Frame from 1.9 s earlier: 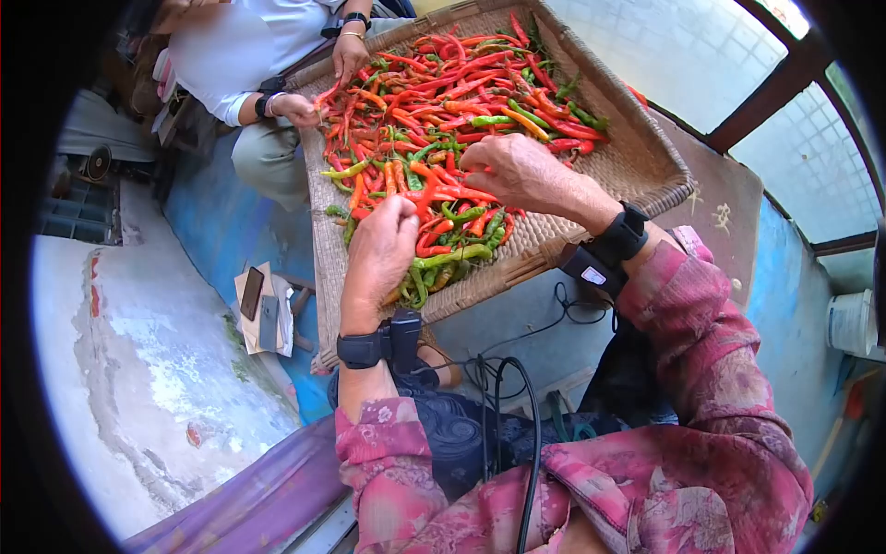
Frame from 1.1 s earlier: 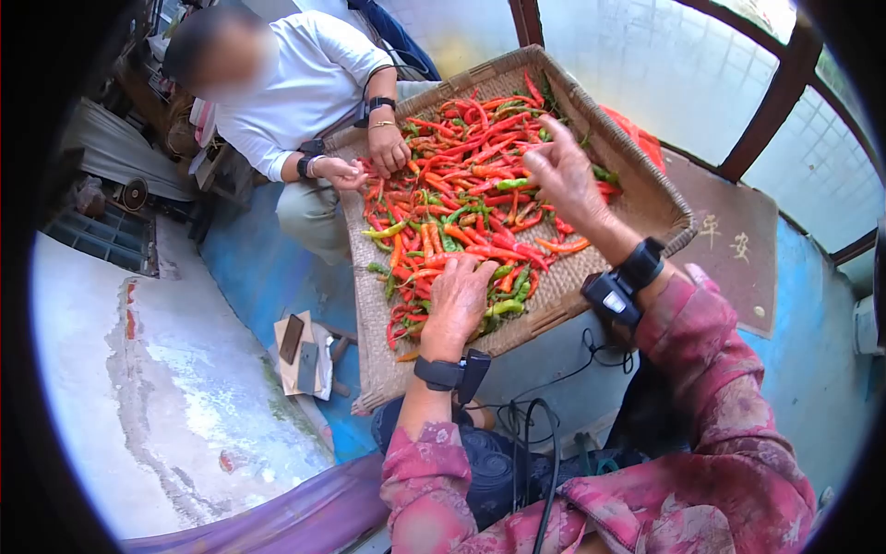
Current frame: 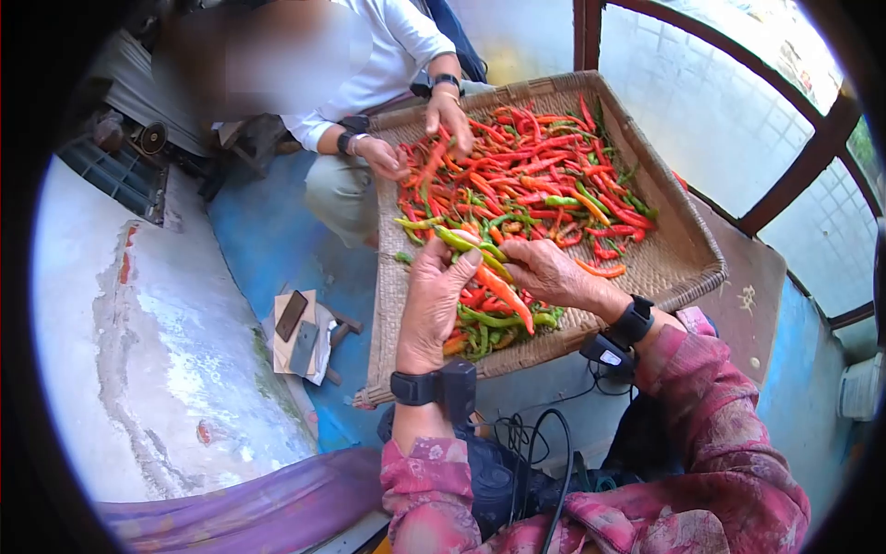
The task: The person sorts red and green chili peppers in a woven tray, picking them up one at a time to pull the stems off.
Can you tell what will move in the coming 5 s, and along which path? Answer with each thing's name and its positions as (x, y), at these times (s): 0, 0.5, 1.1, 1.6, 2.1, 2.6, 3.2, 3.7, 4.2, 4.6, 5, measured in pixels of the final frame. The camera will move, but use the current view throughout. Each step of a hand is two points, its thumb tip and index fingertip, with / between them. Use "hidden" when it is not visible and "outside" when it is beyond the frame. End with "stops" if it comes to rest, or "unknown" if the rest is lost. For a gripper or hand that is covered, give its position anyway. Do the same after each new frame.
curved green chili: (458, 242) (550, 223) (513, 253) (590, 168) (636, 203) hidden hidden hidden hidden hidden hidden
olive green chili: (493, 263) (481, 235) (526, 222) (557, 214) (631, 165) stops
plump orange-red chili: hidden hidden hidden hidden hidden hidden hidden hidden hidden (519, 241) (535, 278)
left hand: (477, 251)/(473, 238) (491, 253)/(493, 252) (518, 272)/(516, 258) (520, 273)/(517, 268) (515, 260)/(514, 259) (420, 256)/(408, 254) (453, 255)/(426, 254) (501, 256)/(488, 234) (543, 293)/(551, 286) (522, 293)/(536, 290) (467, 265)/(477, 261)
right hand: (503, 269)/(506, 264) (559, 211)/(548, 213) (533, 256)/(524, 243) (583, 184)/(575, 190) (546, 273)/(535, 256) (603, 184)/(604, 159) (561, 224)/(559, 215) (563, 249)/(566, 247) (572, 212)/(560, 186) (529, 256)/(531, 223) (548, 279)/(539, 258)

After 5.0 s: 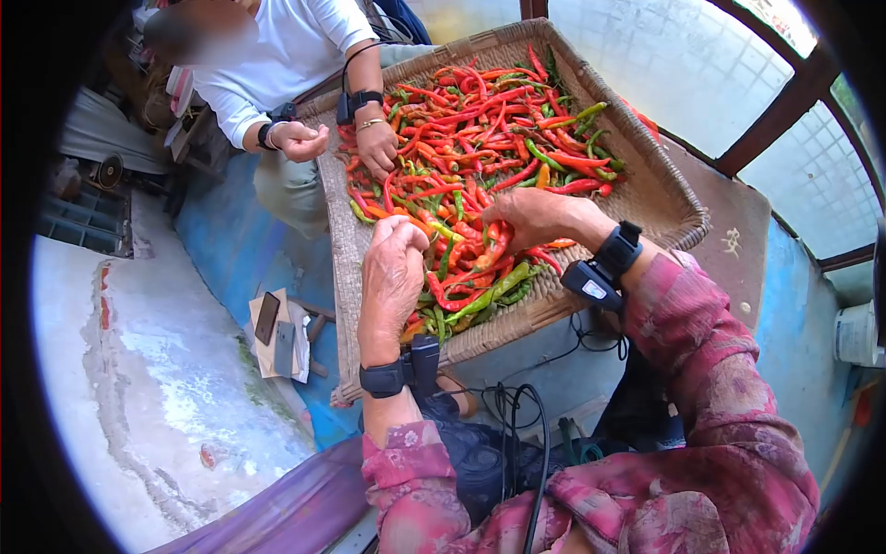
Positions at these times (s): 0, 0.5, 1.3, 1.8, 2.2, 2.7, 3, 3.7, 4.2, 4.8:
plump orange-red chili: (491, 249) (479, 230) (509, 132) hidden hidden hidden hidden hidden hidden hidden
long red chili: hidden hidden hidden (485, 226) (447, 207) (559, 106) (577, 129) stops
left hand: (410, 250)/(420, 243) (492, 241)/(483, 217) (490, 244)/(480, 221) (485, 241)/(478, 228) (421, 207)/(443, 210) (490, 259)/(485, 233) (491, 270)/(492, 242) (468, 246)/(467, 227) (461, 229)/(461, 215) (459, 221)/(462, 210)
right hand: (506, 248)/(494, 227) (495, 231)/(492, 220) (524, 146)/(540, 147) (559, 119)/(568, 91) (488, 227)/(502, 220) (542, 159)/(539, 131) (532, 228)/(516, 219) (514, 185)/(523, 194) (515, 169)/(527, 169) (490, 233)/(500, 224)

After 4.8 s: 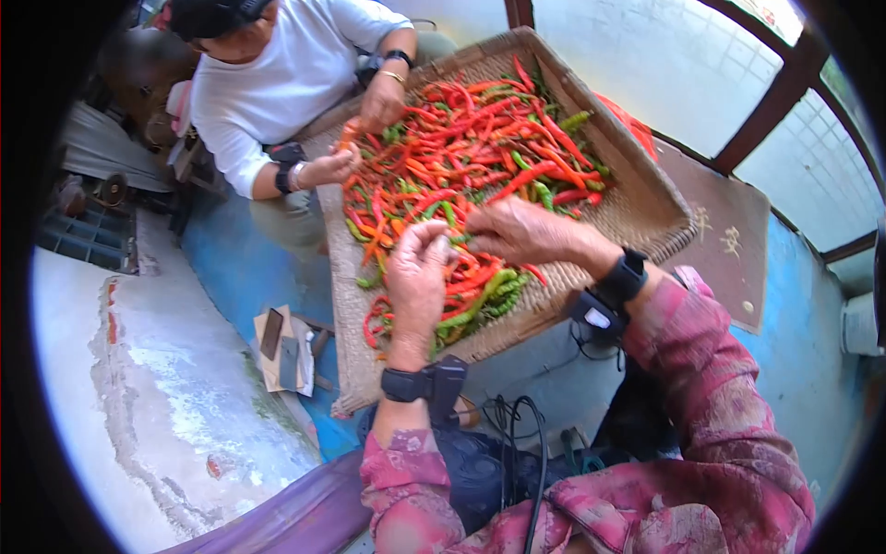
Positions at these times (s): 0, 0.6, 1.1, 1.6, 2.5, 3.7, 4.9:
yellow-green chili: hidden hidden (440, 209) (440, 223) (431, 239) (439, 232) (528, 147)
thick red chili: hidden hidden (468, 229) (507, 205) (450, 231) (463, 237) (517, 154)
left hand: (442, 237)/(445, 227) (432, 238)/(435, 231) (433, 230)/(427, 220) (453, 235)/(448, 233) (465, 239)/(473, 240) (472, 244)/(473, 240) (497, 288)/(478, 277)
right hand: (474, 248)/(483, 238) (486, 259)/(490, 245) (469, 253)/(471, 241) (495, 223)/(482, 210) (516, 157)/(504, 162) (476, 268)/(495, 256) (544, 185)/(554, 177)

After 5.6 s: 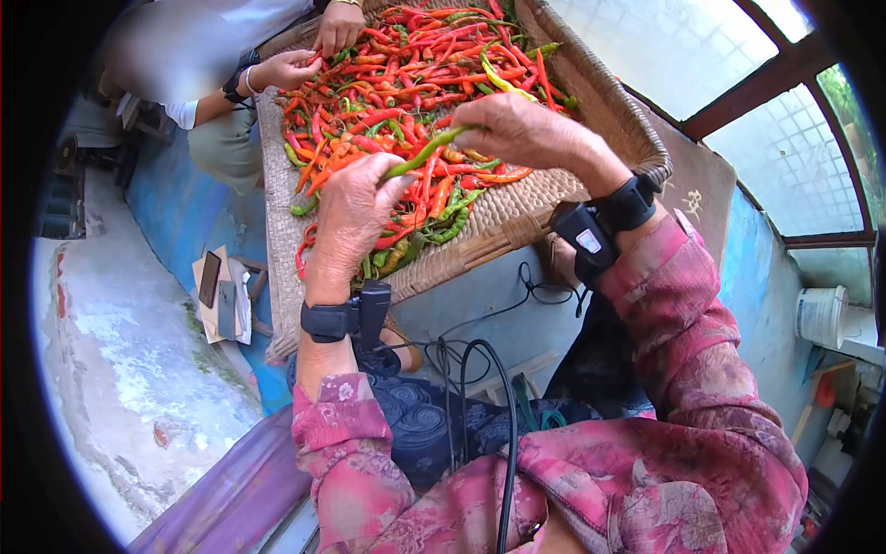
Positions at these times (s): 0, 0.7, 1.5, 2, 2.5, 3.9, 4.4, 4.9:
long green chili: (426, 150) (555, 146) stops
brownish orange chili: hidden hidden hidden hidden hidden hidden (375, 213) (355, 199)
left hand: (407, 177)/(400, 168) (413, 179)/(409, 167) (378, 170)/(360, 151) (432, 201)/(434, 173) (425, 179)/(418, 167) (405, 178)/(397, 172) (339, 128)/(360, 138) (299, 130)/(326, 127)
right hand: (457, 143)/(465, 136) (453, 149)/(454, 139) (519, 50)/(527, 58) (495, 99)/(489, 88) (407, 178)/(412, 167) (518, 52)/(528, 48) (391, 223)/(385, 190) (374, 238)/(384, 223)

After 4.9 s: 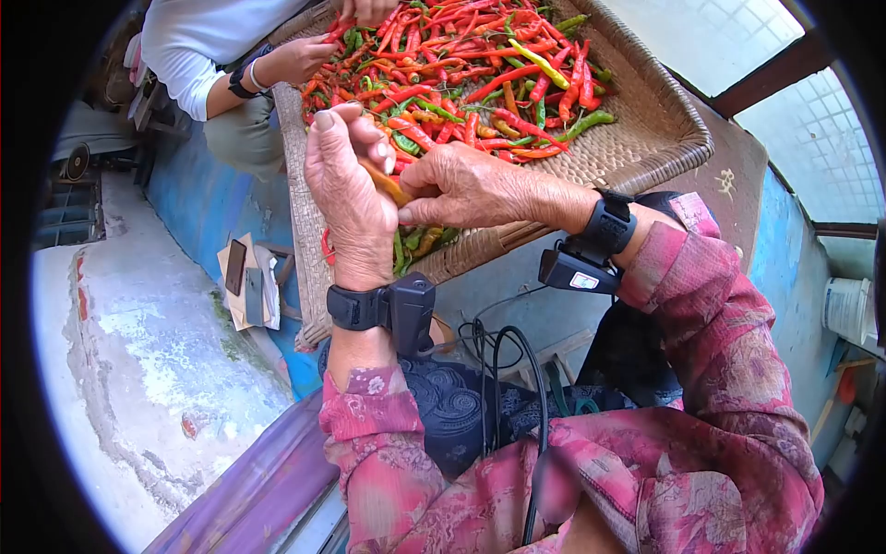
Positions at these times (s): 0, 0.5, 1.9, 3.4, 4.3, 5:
red-orange chili: hidden hidden hidden hidden (528, 10) (564, 30)
left hand: (318, 112)/(347, 106) (448, 221)/(436, 179) (360, 132)/(357, 129) (406, 139)/(403, 127) (439, 182)/(440, 153) (387, 117)/(381, 103)
right hand: (406, 222)/(415, 205) (516, 17)/(501, 35) (516, 27)/(522, 33) (552, 22)/(558, 2) (544, 28)/(552, 11) (445, 150)/(433, 124)

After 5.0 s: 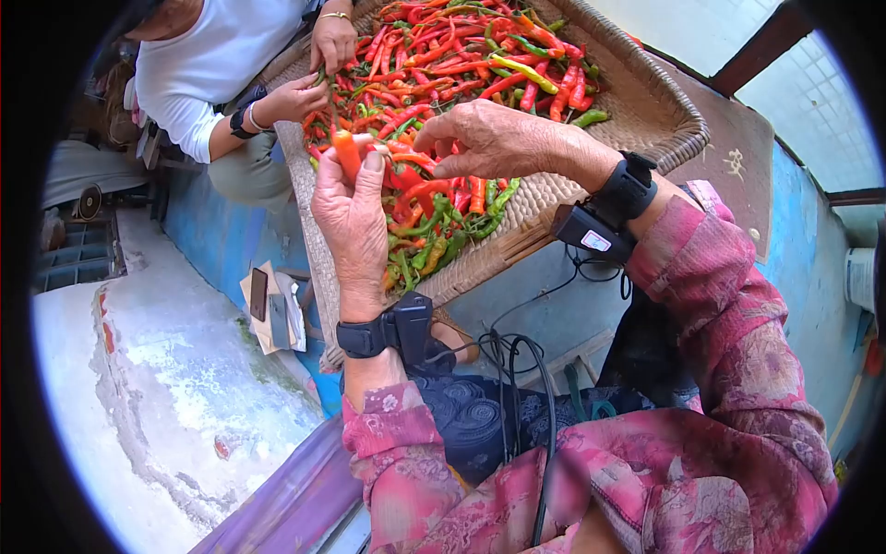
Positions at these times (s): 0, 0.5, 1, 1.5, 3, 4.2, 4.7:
long orange chili: (346, 152) (307, 168) (319, 164) (328, 167) (448, 72) (541, 26) (541, 26)
tapered red chili: hidden (391, 161) (445, 107) (529, 39) hidden hidden hidden
glossy red chili: hidden (376, 195) (384, 187) (398, 183) (432, 223) stops
slender green chili: hidden hidden (449, 183) (449, 183) (449, 183) (365, 152) hidden
left hand: (374, 151)/(367, 137) (330, 153)/(326, 143) (333, 149)/(334, 140) (336, 151)/(334, 140) (406, 164)/(411, 168) (363, 158)/(364, 155) (404, 166)/(364, 143)
right hand: (436, 173)/(423, 148) (411, 186)/(425, 166) (438, 104)/(434, 110) (432, 122)/(434, 129) (492, 74)/(502, 66) (435, 155)/(449, 154) (462, 36)/(463, 56)

